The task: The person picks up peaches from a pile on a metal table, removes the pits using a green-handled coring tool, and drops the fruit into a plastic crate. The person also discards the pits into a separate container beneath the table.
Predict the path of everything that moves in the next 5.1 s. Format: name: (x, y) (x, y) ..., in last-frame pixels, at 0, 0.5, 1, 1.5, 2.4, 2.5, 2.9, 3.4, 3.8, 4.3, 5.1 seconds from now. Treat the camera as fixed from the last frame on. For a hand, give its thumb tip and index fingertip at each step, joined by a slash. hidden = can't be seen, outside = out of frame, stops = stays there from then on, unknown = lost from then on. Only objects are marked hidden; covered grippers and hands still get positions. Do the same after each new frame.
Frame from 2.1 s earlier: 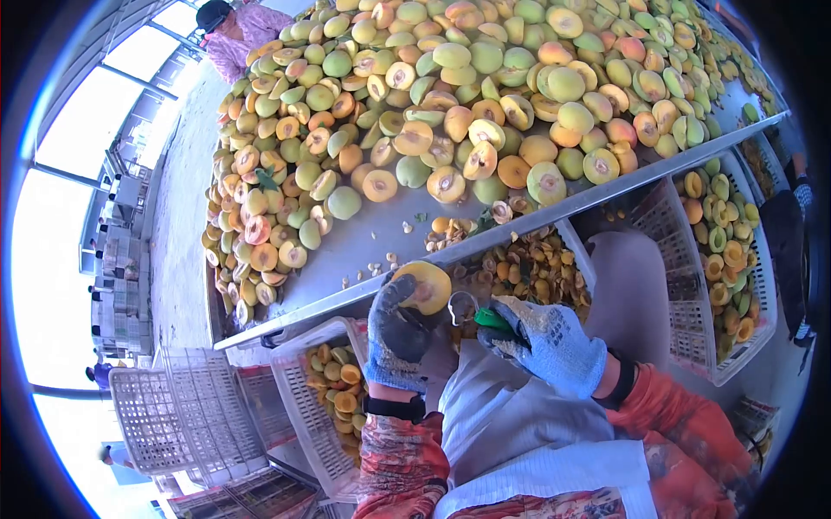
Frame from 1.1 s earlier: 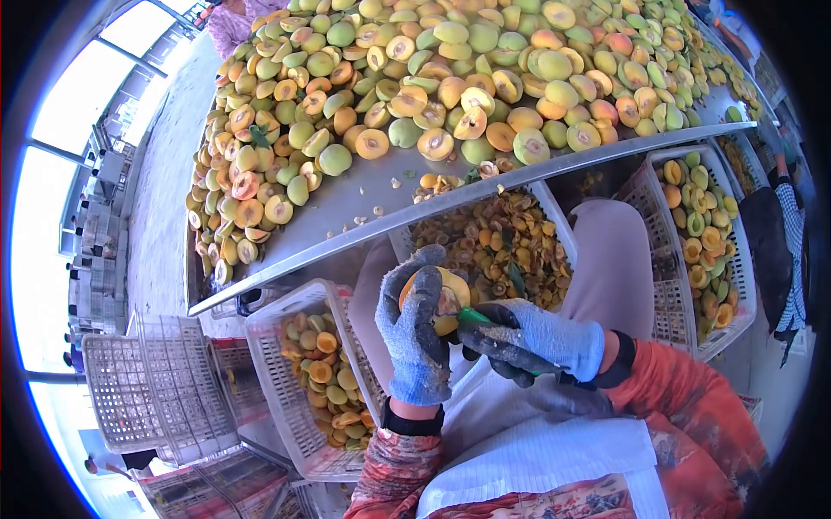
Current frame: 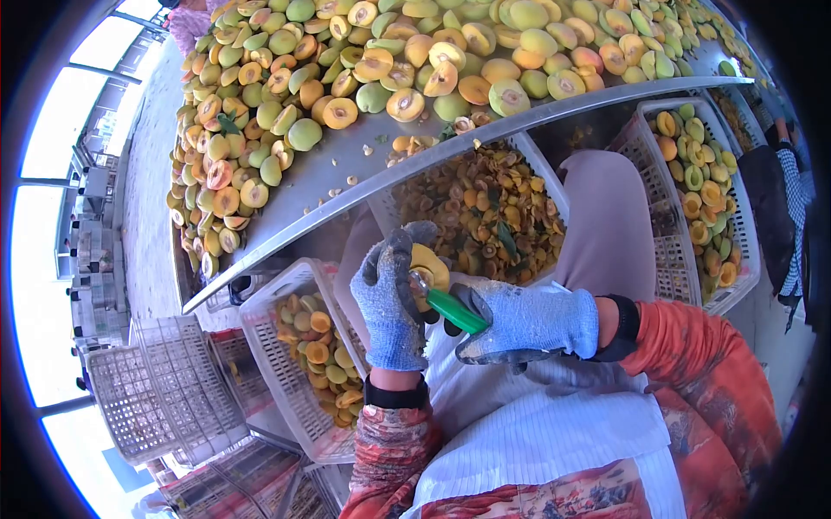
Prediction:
green-handled coring tool: (451, 308) (487, 226) (471, 225) (457, 258) (497, 204) (493, 206) (506, 189) (445, 242) (441, 281) (452, 285) (451, 272)
yellow peach half: (426, 274) (388, 226) (437, 239) (420, 237) hidden hidden hidden hidden hidden hidden hidden
yellow-orange peach half: (405, 105) (405, 105) (405, 105) (405, 105) (405, 105) (405, 105) (421, 99) (403, 229) (397, 266) (410, 272) (408, 249)
left hand: (398, 236)/(413, 230) (365, 206)/(373, 187) (427, 220)/(429, 197) (381, 214)/(417, 195) (289, 270)/(281, 258) (303, 205)/(303, 200) (427, 110)/(410, 86) (366, 207)/(393, 188) (386, 248)/(396, 214) (398, 260)/(400, 227) (376, 230)/(383, 209)
right hand: (463, 348)/(451, 315) (492, 268)/(466, 254) (466, 250)/(469, 226) (462, 271)/(472, 248) (491, 230)/(498, 198) (492, 229)/(495, 200) (504, 210)/(505, 182) (450, 264)/(465, 237) (445, 312)/(450, 282) (453, 308)/(462, 292) (465, 304)/(467, 275)

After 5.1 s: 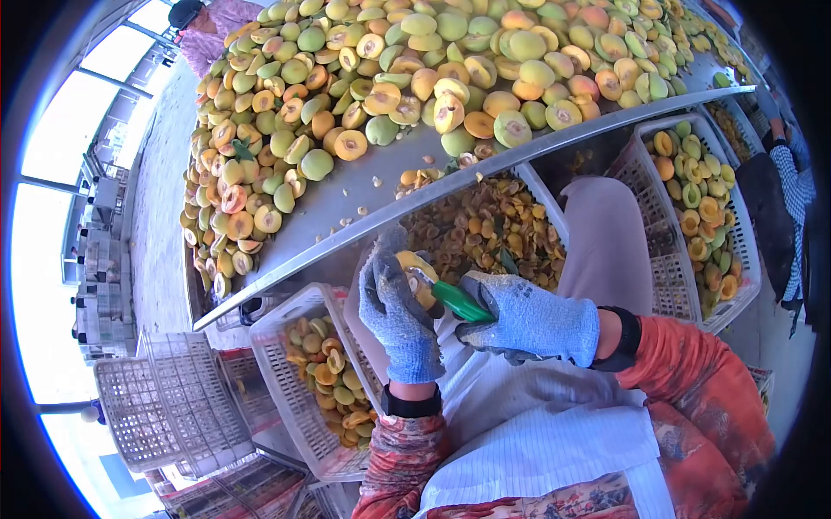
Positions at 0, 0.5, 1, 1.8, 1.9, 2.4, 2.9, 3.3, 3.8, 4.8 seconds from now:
green-handled coring tool: (454, 298) (452, 318) (453, 305) (487, 238) (468, 249) (440, 258) (435, 281) (504, 229) (535, 183) (505, 265)
yellow-orange peach half: (415, 278) (416, 289) (424, 277) (404, 236) (410, 238) (415, 250) (402, 256) hidden hidden hidden
orange peach half: (448, 114) (448, 114) (448, 114) (448, 114) (448, 114) (448, 114) (448, 114) (448, 114) (443, 107) (439, 271)
left hand: (387, 261)/(392, 242) (388, 271)/(402, 251) (396, 248)/(415, 238) (379, 218)/(398, 202) (378, 215)/(401, 198) (391, 230)/(404, 216) (366, 235)/(390, 218) (296, 281)/(286, 268) (469, 109)/(442, 99) (424, 257)/(436, 234)
right hand: (467, 328)/(469, 302) (462, 356)/(453, 345) (464, 343)/(448, 334) (489, 261)/(488, 234) (480, 266)/(478, 231) (482, 279)/(454, 236) (459, 300)/(445, 260) (497, 252)/(504, 222) (534, 201)/(528, 182) (506, 286)/(512, 250)

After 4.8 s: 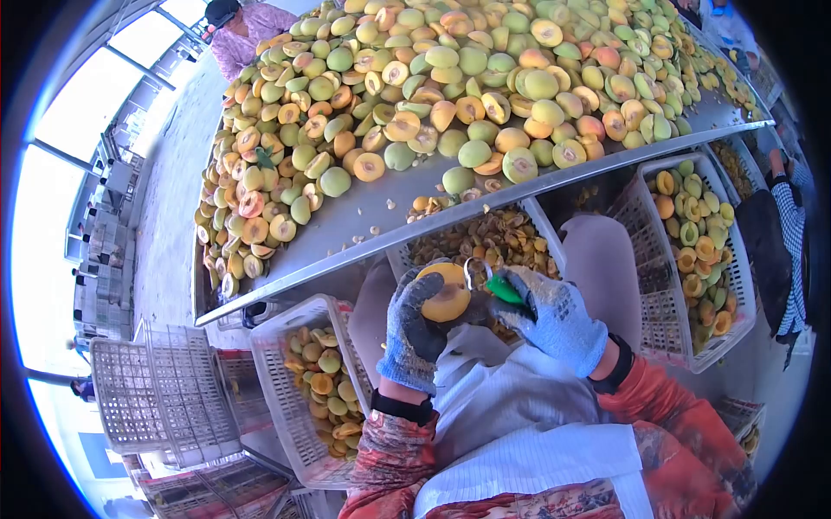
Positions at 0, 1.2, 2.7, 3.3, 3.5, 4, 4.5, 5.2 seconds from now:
green-handled coring tool: (503, 289) (469, 333) (478, 345) (492, 320) (488, 317) (479, 283) (437, 313) (513, 251)
orange peach half: (443, 291) (440, 318) (444, 301) (456, 278) (448, 277) (411, 273) (421, 278) hidden
left hand: (431, 277)/(443, 258) (416, 300)/(424, 283) (431, 279)/(432, 264) (422, 250)/(454, 237) (436, 265)/(428, 237) (417, 266)/(403, 245) (389, 261)/(408, 248) (457, 183)/(437, 161)
right hand: (501, 309)/(509, 276) (469, 356)/(478, 335) (464, 326)/(461, 360) (490, 290)/(472, 338) (490, 292)/(462, 324) (481, 294)/(481, 270) (460, 325)/(451, 300) (512, 271)/(518, 241)

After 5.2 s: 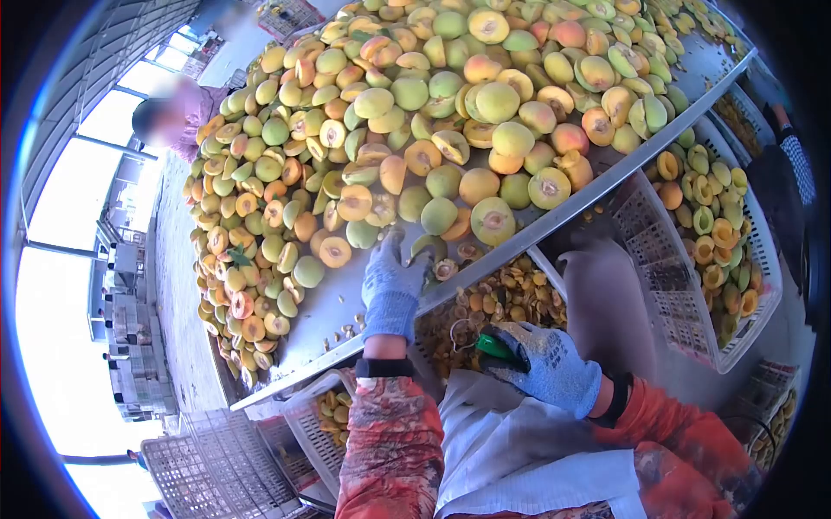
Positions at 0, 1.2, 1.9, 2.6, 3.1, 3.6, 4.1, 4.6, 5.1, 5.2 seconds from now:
green-handled coring tool: (492, 346) (421, 428) (442, 419) (427, 423) (442, 416) (417, 431) (454, 410) (515, 347) (476, 364) (450, 382)
green peach half: (427, 249) (390, 417) (390, 392) (401, 398) (390, 400) (396, 407) (341, 425) hidden hidden hidden
pale green peach half: (439, 215) (439, 215) (439, 215) (439, 215) (439, 215) (439, 215) (439, 215) (437, 217) (396, 335) (400, 360)
left hand: (423, 263)/(397, 240) (377, 422)/(365, 393) (371, 389)/(381, 362) (363, 393)/(383, 372) (358, 396)/(369, 371) (354, 399)/(375, 381) (328, 413)/(326, 403) (421, 224)/(403, 212) (383, 332)/(395, 290) (359, 358)/(390, 324)
right hand: (493, 370)/(496, 333) (427, 450)/(427, 417) (439, 427)/(442, 425) (446, 437)/(428, 410) (447, 431)/(445, 400) (416, 449)/(428, 432) (451, 429)/(456, 423) (509, 369)/(519, 337) (478, 388)/(483, 351) (458, 404)/(461, 371)

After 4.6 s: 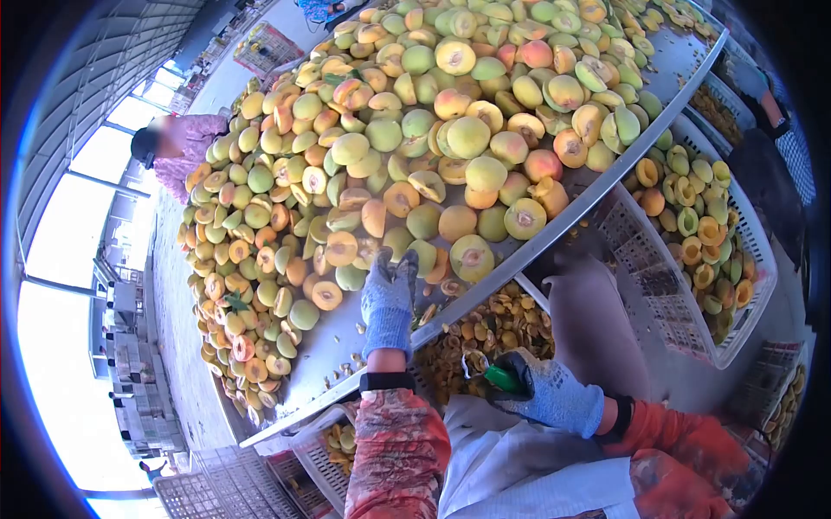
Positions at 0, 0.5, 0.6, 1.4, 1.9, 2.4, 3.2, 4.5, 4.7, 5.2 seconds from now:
green-handled coring tool: (500, 378) (461, 397) (438, 415) (425, 453) (437, 447) (447, 448) (455, 421) (446, 450) (463, 446) (454, 470)
pale green peach half: (419, 257) (380, 386) (384, 411) (383, 462) (398, 461) (402, 472) (429, 442) (408, 465) (427, 463) (425, 465)
left hand: (403, 267)/(385, 255) (371, 378)/(379, 337) (352, 400)/(378, 368) (359, 451)/(367, 432) (378, 449)/(377, 427) (386, 465)/(384, 438) (413, 449)/(412, 404) (390, 459)/(390, 434) (407, 455)/(413, 434) (402, 457)/(404, 436)
right hand: (495, 398)/(504, 367) (465, 419)/(468, 385) (448, 434)/(447, 405) (440, 460)/(433, 448) (443, 468)/(440, 445) (459, 464)/(448, 440) (445, 456)/(438, 421) (463, 463)/(447, 437) (477, 457)/(467, 434) (459, 489)/(449, 470)

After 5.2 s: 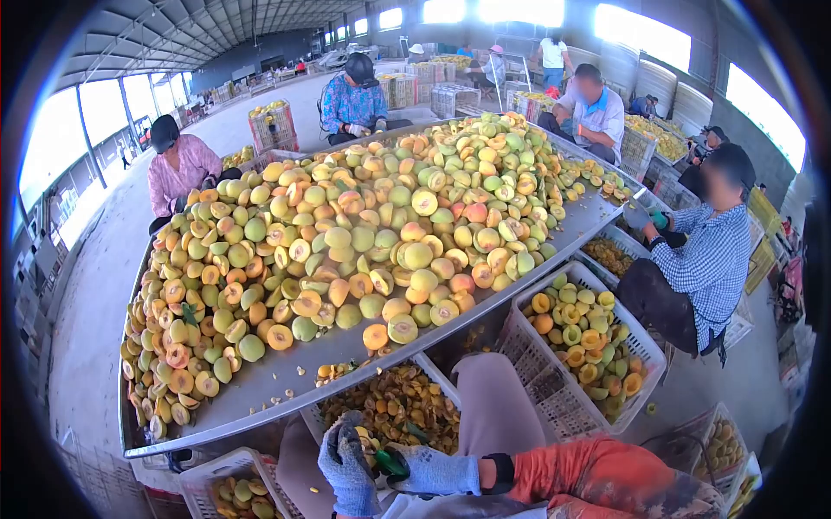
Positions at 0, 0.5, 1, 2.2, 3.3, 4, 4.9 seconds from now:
green-handled coring tool: (387, 461) (377, 441) (376, 459) (385, 419) (381, 442) (430, 395) (355, 434)
pale green peach half: (366, 445) (350, 431) (353, 442) (316, 419) (298, 450) hidden hidden
deep orange peach half: (375, 336) (375, 336) (375, 336) (375, 336) (375, 336) (388, 328) (324, 419)
left hand: (347, 435)/(350, 421) (336, 420)/(337, 406) (342, 423)/(344, 416) (305, 408)/(312, 391) (287, 438)/(290, 427) (385, 341)/(378, 322) (308, 412)/(317, 396)
right hand: (391, 479)/(381, 463) (382, 459)/(379, 447) (379, 484)/(375, 471) (386, 438)/(374, 430) (382, 463)/(376, 442) (430, 405)/(425, 381) (361, 453)/(360, 428)

